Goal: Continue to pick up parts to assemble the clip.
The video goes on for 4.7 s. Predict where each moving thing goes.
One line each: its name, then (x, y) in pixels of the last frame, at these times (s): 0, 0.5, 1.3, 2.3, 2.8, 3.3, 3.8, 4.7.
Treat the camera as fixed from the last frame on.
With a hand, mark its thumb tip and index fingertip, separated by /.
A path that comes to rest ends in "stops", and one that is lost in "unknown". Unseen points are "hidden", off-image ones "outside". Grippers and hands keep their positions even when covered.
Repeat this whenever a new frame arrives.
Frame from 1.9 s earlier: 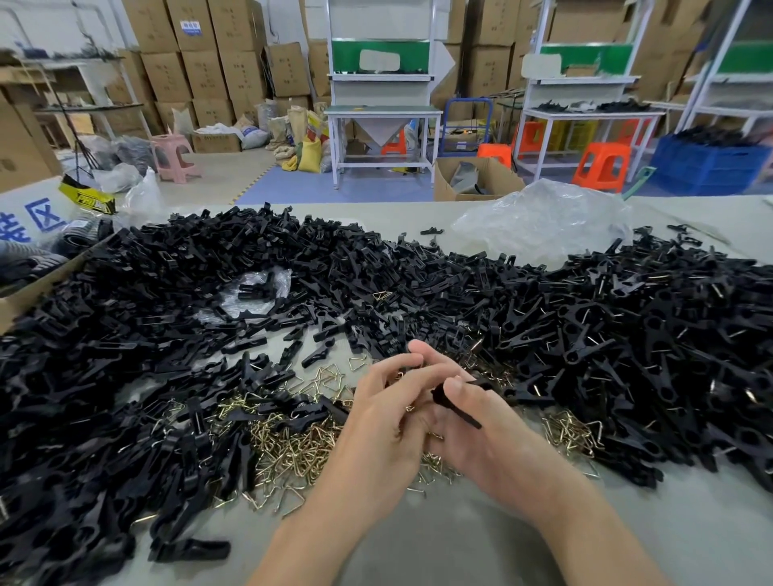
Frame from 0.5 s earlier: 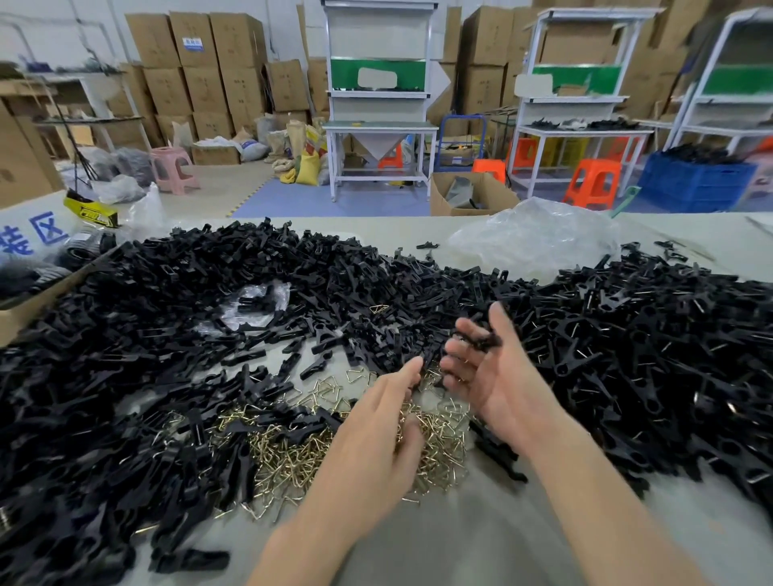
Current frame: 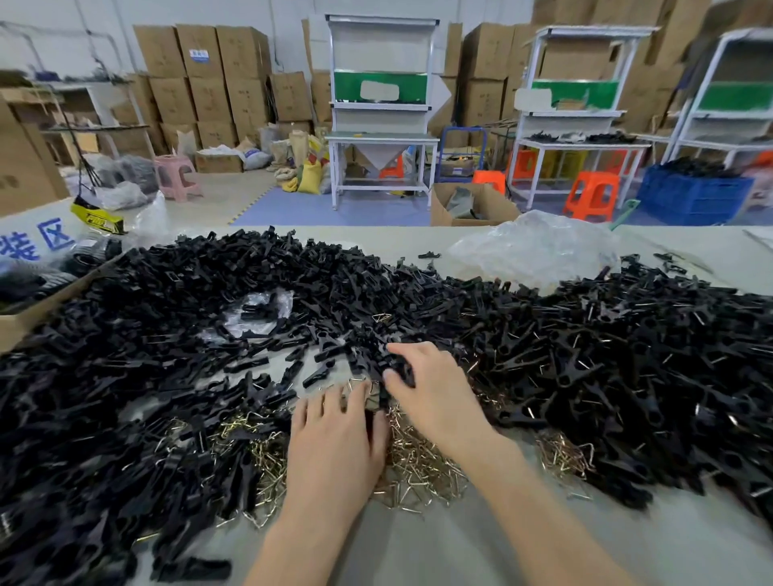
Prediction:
black plastic clip: (397, 366) (403, 385) (429, 391) (428, 396) (431, 396) (430, 407) (468, 381) (437, 393)
left hand: (378, 417)/(358, 393) (379, 408)/(377, 376) (415, 407)/(414, 374) (415, 408)/(424, 372) (418, 407)/(435, 374) (408, 405)/(419, 365) (435, 454)/(431, 432) (401, 378)/(402, 389)
right hand: (385, 366)/(385, 342) (391, 375)/(396, 372) (419, 411)/(430, 381) (433, 412)/(418, 385) (431, 407)/(426, 367) (435, 413)/(431, 389) (464, 391)/(472, 376) (439, 409)/(445, 385)

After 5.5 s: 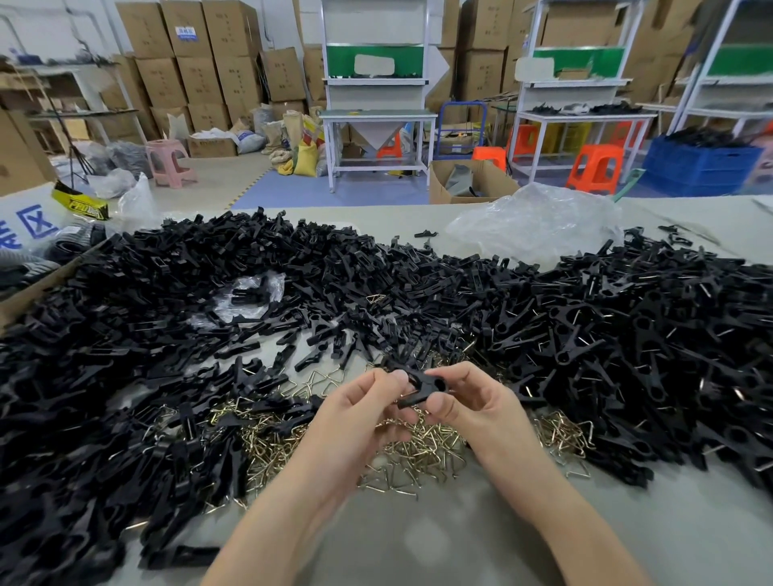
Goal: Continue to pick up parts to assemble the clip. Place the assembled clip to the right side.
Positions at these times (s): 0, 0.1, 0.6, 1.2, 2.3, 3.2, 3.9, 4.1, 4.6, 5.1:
black plastic clip: (419, 385) (420, 390) (422, 392) (413, 426) (395, 401) hidden hidden hidden hidden hidden
black plastic clip: hidden hidden hidden hidden hidden hidden hidden (429, 373) (413, 371) (425, 379)
left hand: (410, 376)/(417, 390) (415, 378)/(430, 392) (431, 379)/(453, 403) (439, 403)/(457, 417) (438, 385)/(444, 409) (368, 360)/(380, 348) (282, 369)/(281, 359) (306, 352)/(299, 342) (407, 383)/(405, 350) (398, 375)/(418, 343)
right hand: (425, 403)/(421, 380) (423, 396)/(416, 380) (430, 391)/(407, 374) (414, 415)/(397, 396) (397, 424)/(391, 366) (525, 250)/(485, 269) (444, 359)/(426, 344) (440, 362)/(425, 346) (409, 374)/(392, 370) (428, 365)/(406, 363)

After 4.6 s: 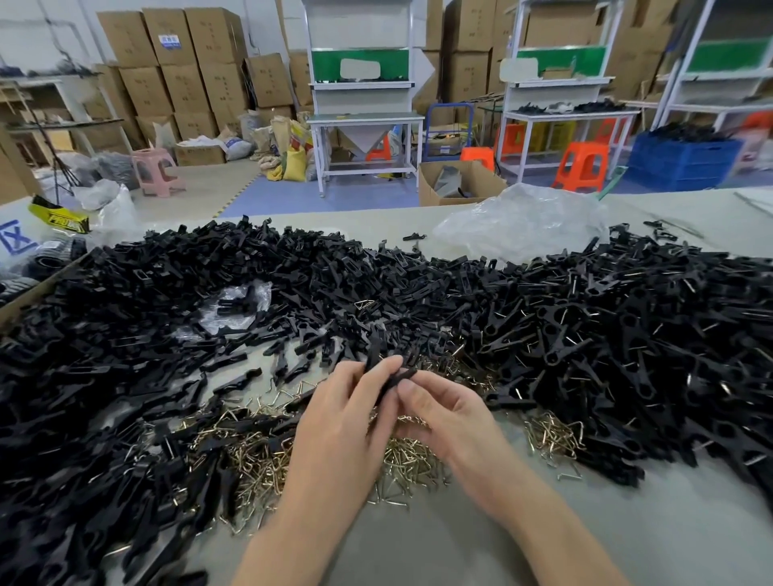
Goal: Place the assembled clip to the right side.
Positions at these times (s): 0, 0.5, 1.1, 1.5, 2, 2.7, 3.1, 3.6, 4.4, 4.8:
black plastic clip: (400, 378) (412, 386) (431, 369) (439, 366) (439, 365) (325, 380) (293, 389) (392, 379) (396, 378) (399, 373)
handful of black clip halves: hidden hidden hidden hidden (34, 353) (3, 369) (209, 356) (260, 355) (260, 355) hidden
left hand: (394, 391)/(391, 357) (384, 383)/(403, 350) (385, 351)/(384, 329) (408, 315)/(378, 292) (398, 370)/(399, 354) (10, 349)/outside (218, 355)/(197, 327) (250, 336)/(234, 349) (273, 334)/(276, 323) (362, 376)/(372, 365)
right hand: (395, 381)/(379, 378) (415, 371)/(393, 370) (431, 371)/(411, 353) (438, 371)/(414, 351) (435, 368)/(419, 351) (314, 393)/(309, 362) (283, 402)/(280, 375) (386, 387)/(380, 360) (393, 382)/(381, 365) (399, 375)/(389, 352)

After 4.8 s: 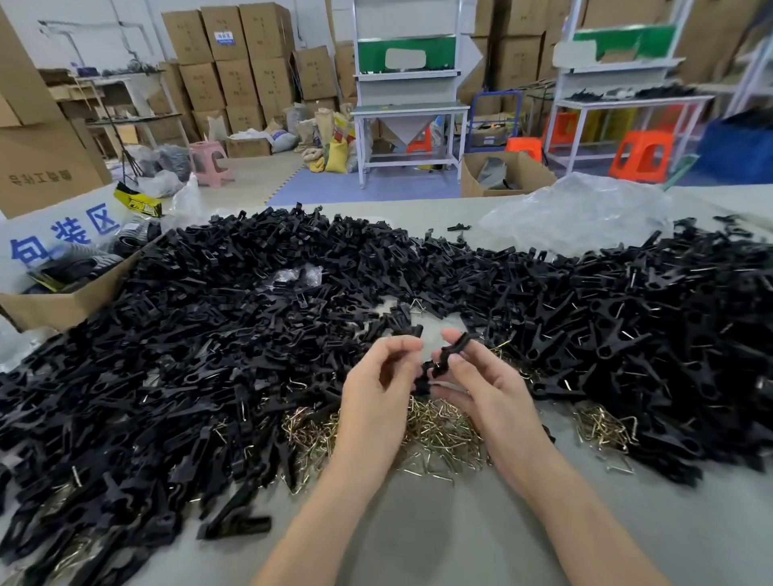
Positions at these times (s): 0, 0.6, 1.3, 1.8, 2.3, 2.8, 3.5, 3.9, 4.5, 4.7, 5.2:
black plastic clip: (449, 355) (447, 353) (450, 352) (454, 355) (458, 351) (440, 360) (442, 356) (484, 337) (451, 348) (452, 347) (439, 365)
black clip half: (417, 375) (418, 368) (425, 355) (418, 359) (427, 353) (427, 355) hidden hidden hidden hidden hidden
left hand: (414, 355)/(425, 345) (402, 342)/(416, 349) (432, 365)/(444, 350) (421, 352)/(424, 331) (429, 360)/(441, 342) (426, 361)/(446, 339) (418, 367)/(431, 346) (456, 417)/(447, 392) (416, 362)/(419, 365) (419, 362)/(424, 363) (405, 355)/(410, 337)
right hand: (449, 357)/(439, 335) (441, 357)/(433, 334) (445, 364)/(434, 337) (452, 360)/(444, 331) (456, 357)/(447, 330) (439, 365)/(434, 335) (437, 372)/(425, 353) (474, 348)/(472, 325) (449, 370)/(440, 343) (449, 368)/(438, 345) (439, 382)/(434, 343)

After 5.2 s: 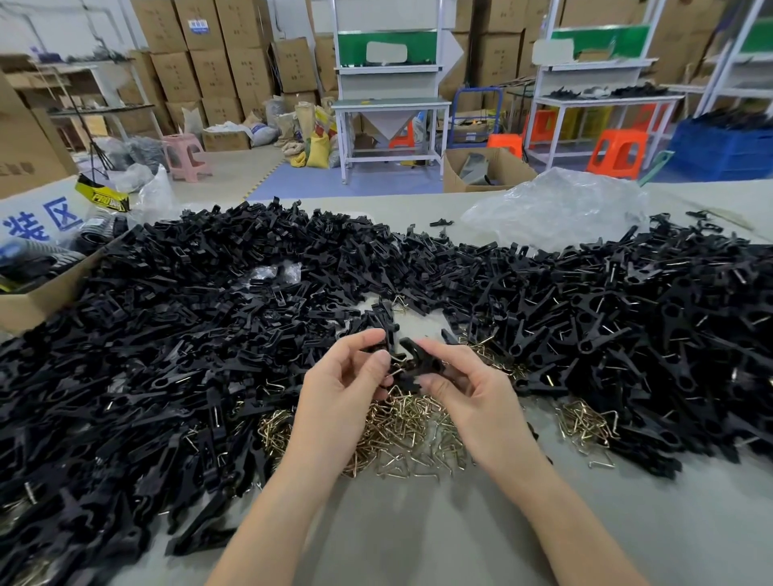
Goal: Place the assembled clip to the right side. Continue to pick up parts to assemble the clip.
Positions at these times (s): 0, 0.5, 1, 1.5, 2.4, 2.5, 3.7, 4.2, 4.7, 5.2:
black plastic clip: (419, 364) (411, 367) (408, 382) (448, 357) (527, 309) hidden hidden hidden hidden hidden
black plastic clip: hidden hidden hidden hidden hidden hidden (411, 366) (426, 355) (439, 355) (430, 350)
black clip half: hidden hidden hidden hidden hidden hidden hidden hidden (358, 333) (402, 355)
left hand: (383, 354)/(389, 335) (387, 355)/(387, 334) (414, 373)/(420, 349) (435, 397)/(450, 380) (416, 358)/(415, 342) (393, 348)/(393, 331) (378, 355)/(382, 344) (404, 367)/(416, 341) (345, 352)/(365, 328) (397, 353)/(402, 339)
right hand: (419, 382)/(413, 341) (414, 384)/(401, 346) (408, 396)/(394, 362) (404, 411)/(379, 392) (499, 318)/(503, 305) (572, 305)/(542, 301) (412, 375)/(405, 348) (433, 357)/(420, 349) (444, 352)/(433, 340) (420, 365)/(425, 331)

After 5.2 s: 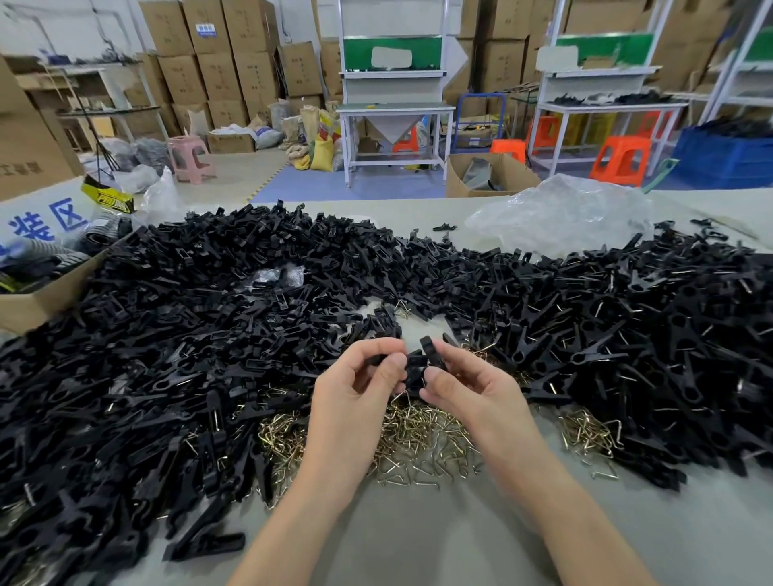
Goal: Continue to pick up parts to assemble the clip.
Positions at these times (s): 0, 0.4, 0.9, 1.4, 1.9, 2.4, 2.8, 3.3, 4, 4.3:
black plastic clip: (432, 356) (445, 366) (443, 353) (426, 365) (417, 363) (416, 362) (415, 364) (415, 363) (411, 367) (414, 372)
left hand: (399, 359)/(404, 345) (405, 368)/(411, 345) (404, 360)/(402, 323) (411, 370)/(407, 343) (411, 371)/(406, 347) (409, 369)/(405, 343) (409, 369)/(402, 344) (408, 369)/(404, 343) (400, 362)/(404, 349) (406, 365)/(408, 336)
right hand: (423, 371)/(427, 337) (415, 385)/(435, 354) (446, 363)/(432, 345) (419, 378)/(430, 348) (421, 378)/(418, 350) (421, 376)/(419, 349) (421, 379)/(420, 351) (422, 376)/(419, 348) (417, 381)/(415, 353) (424, 379)/(412, 359)

